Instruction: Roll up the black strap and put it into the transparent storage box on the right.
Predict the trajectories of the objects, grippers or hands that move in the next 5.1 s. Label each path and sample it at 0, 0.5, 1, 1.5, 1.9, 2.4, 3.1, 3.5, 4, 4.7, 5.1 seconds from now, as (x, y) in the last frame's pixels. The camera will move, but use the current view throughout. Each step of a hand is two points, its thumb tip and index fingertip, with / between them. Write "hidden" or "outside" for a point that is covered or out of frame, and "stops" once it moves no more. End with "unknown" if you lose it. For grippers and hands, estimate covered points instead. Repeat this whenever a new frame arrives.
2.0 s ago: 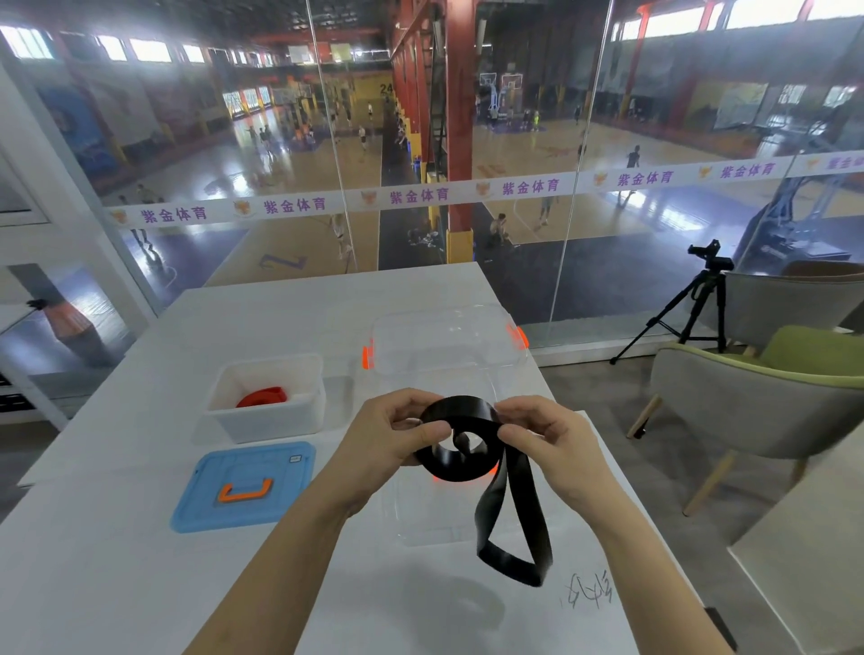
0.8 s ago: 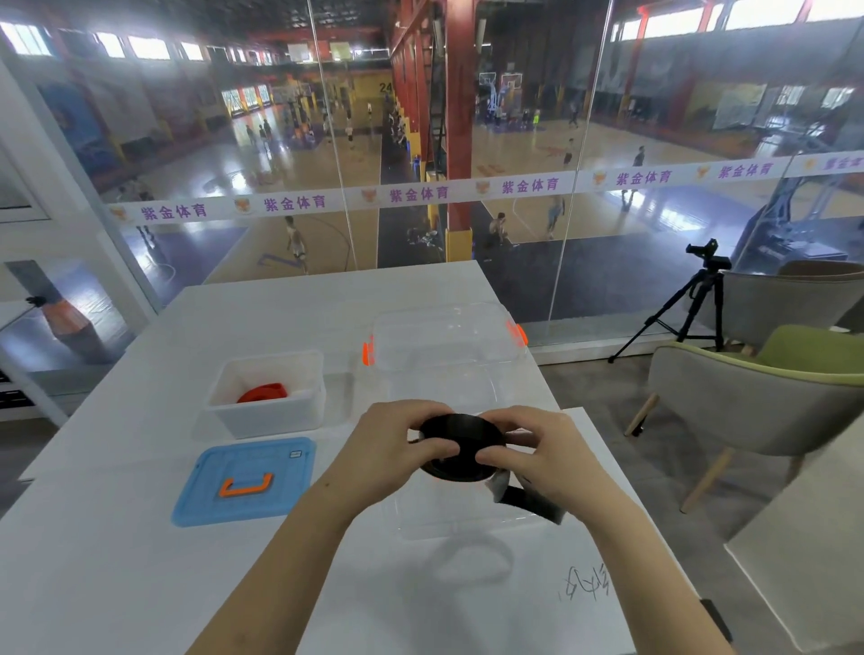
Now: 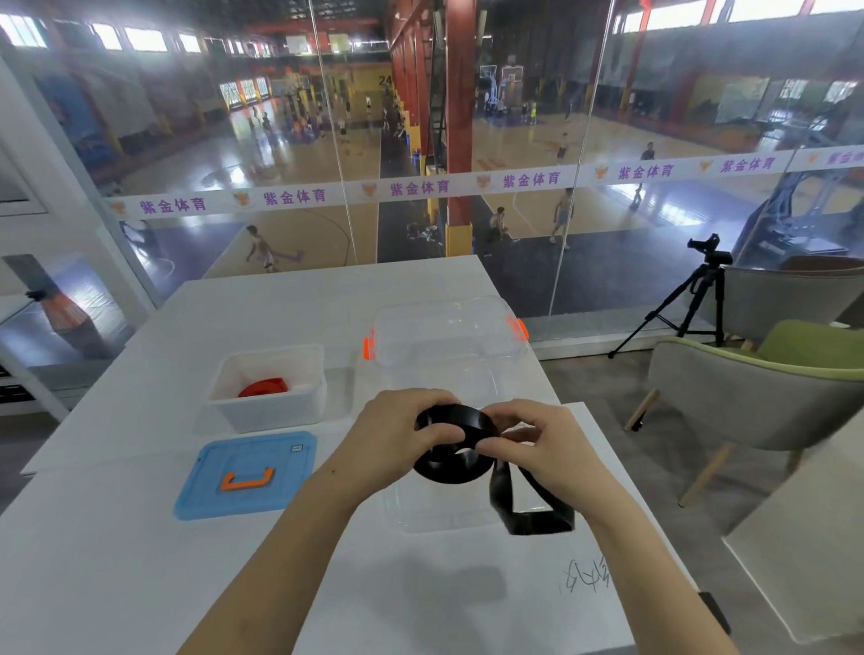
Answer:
black strap: (456, 444) (463, 435) (461, 439) (469, 438) (456, 427) (440, 397) (424, 389) (454, 408) (463, 406) (455, 439) (407, 411)
left hand: (459, 427)/(467, 418) (438, 422)/(447, 384) (450, 419)/(456, 412) (451, 424)/(462, 394) (436, 404)/(456, 390) (404, 377)/(424, 361) (390, 374)/(402, 356) (434, 393)/(448, 374) (434, 389)/(447, 372) (437, 427)/(453, 412) (389, 408)/(401, 395)
right hand: (482, 445)/(476, 420) (491, 443)/(484, 421) (482, 452)/(478, 420) (486, 442)/(487, 418) (505, 438)/(501, 414) (545, 444)/(518, 410) (541, 419)/(547, 408) (490, 410)/(491, 381) (497, 413)/(498, 385) (471, 417)/(473, 404) (432, 400)/(434, 387)

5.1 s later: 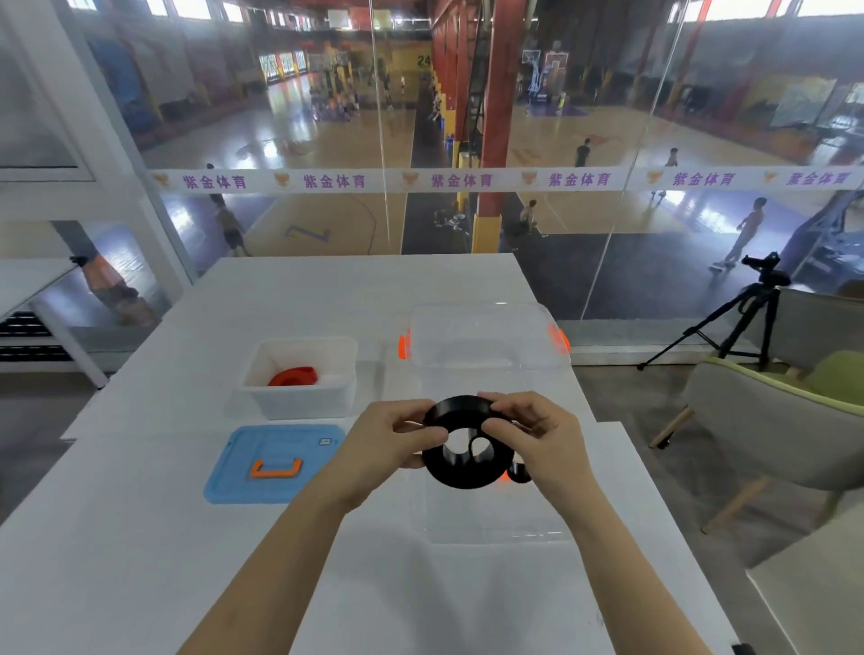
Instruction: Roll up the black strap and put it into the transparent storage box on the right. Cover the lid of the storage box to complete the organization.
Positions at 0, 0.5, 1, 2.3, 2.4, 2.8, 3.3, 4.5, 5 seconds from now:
black strap: (467, 442) (415, 370) (424, 338) (439, 365) stops
clear lid with orange handle: (497, 483) (497, 483) (497, 483) (497, 483) (497, 483) (497, 483) (497, 483) (496, 483) (499, 437)
left hand: (443, 433)/(457, 420) (377, 363)/(390, 356) (398, 340)/(408, 339) (423, 340)/(405, 325) (423, 341)/(406, 325) (425, 341)/(406, 323) (429, 358)/(421, 341) (439, 477)/(420, 463) (434, 443)/(416, 416)
right hand: (489, 426)/(493, 413) (457, 372)/(462, 360) (444, 343)/(456, 325) (450, 363)/(451, 361) (452, 366)/(452, 365) (445, 361)/(462, 362) (482, 340)/(479, 332) (548, 486)/(566, 476) (556, 442)/(578, 427)

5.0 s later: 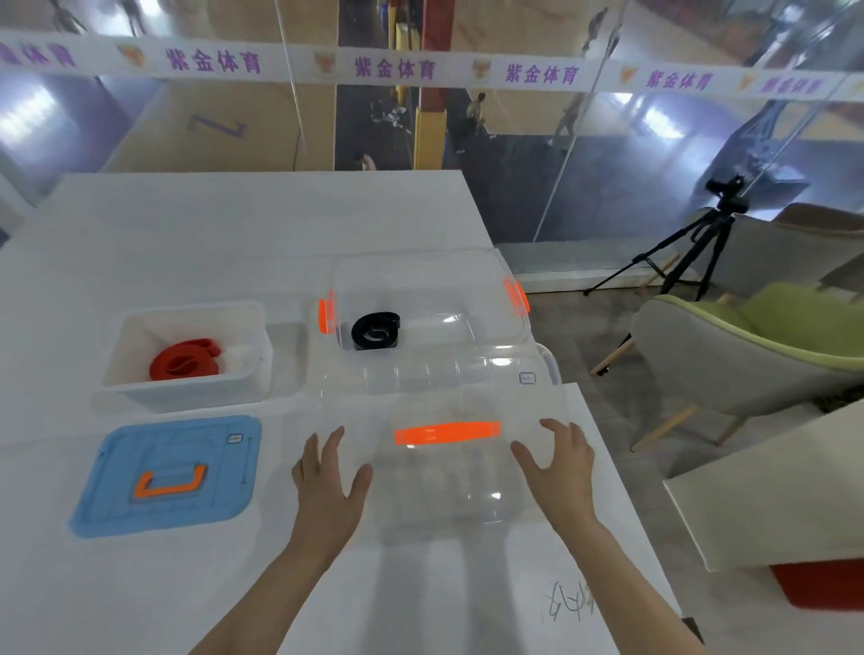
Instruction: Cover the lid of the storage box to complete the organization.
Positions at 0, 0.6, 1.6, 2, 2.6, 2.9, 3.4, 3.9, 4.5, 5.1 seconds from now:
clear lid with orange handle: (447, 435) (430, 302) stops
blue lid with orange handle: (169, 474) (169, 474) (169, 474) (169, 474) (169, 474) (169, 474) (169, 474) (169, 474) (162, 475) (144, 366)
left hand: (366, 466)/(340, 428) (359, 301)/(334, 284) (390, 341)/(352, 300) (392, 340)/(358, 300) (395, 341)/(363, 296) (395, 337)/(365, 295) (289, 381)/(274, 356) (106, 479)/(99, 455) (109, 484)/(107, 468) (83, 388)/(68, 370)
right hand: (515, 445)/(540, 423) (493, 309)/(511, 295) (473, 316)/(488, 291) (475, 317)/(490, 292) (471, 315)/(486, 292) (468, 319)/(481, 296) (344, 364)/(349, 347) (188, 474)/(203, 445) (196, 479)/(224, 455) (196, 384)/(213, 365)

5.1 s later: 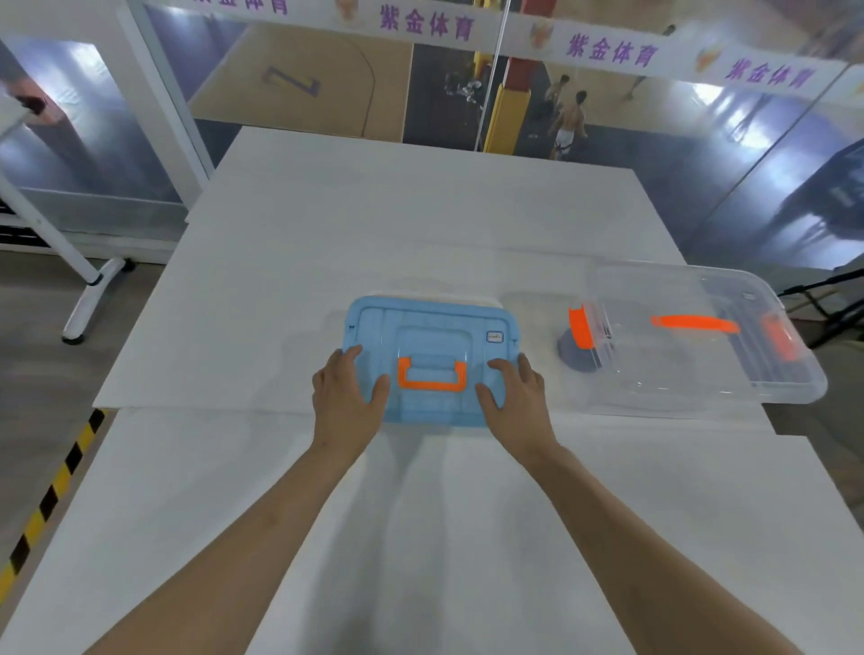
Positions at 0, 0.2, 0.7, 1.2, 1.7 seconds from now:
blue lid with orange handle: (431, 362) (433, 344) (435, 337) stops
left hand: (382, 379)/(357, 355) (389, 352)/(362, 327) (408, 368)/(380, 333) (411, 374)/(373, 328) (410, 364)/(377, 324)
right hand: (482, 390)/(491, 370) (480, 356)/(487, 341) (472, 359)/(485, 337) (467, 361)/(487, 334) (472, 363)/(487, 345)

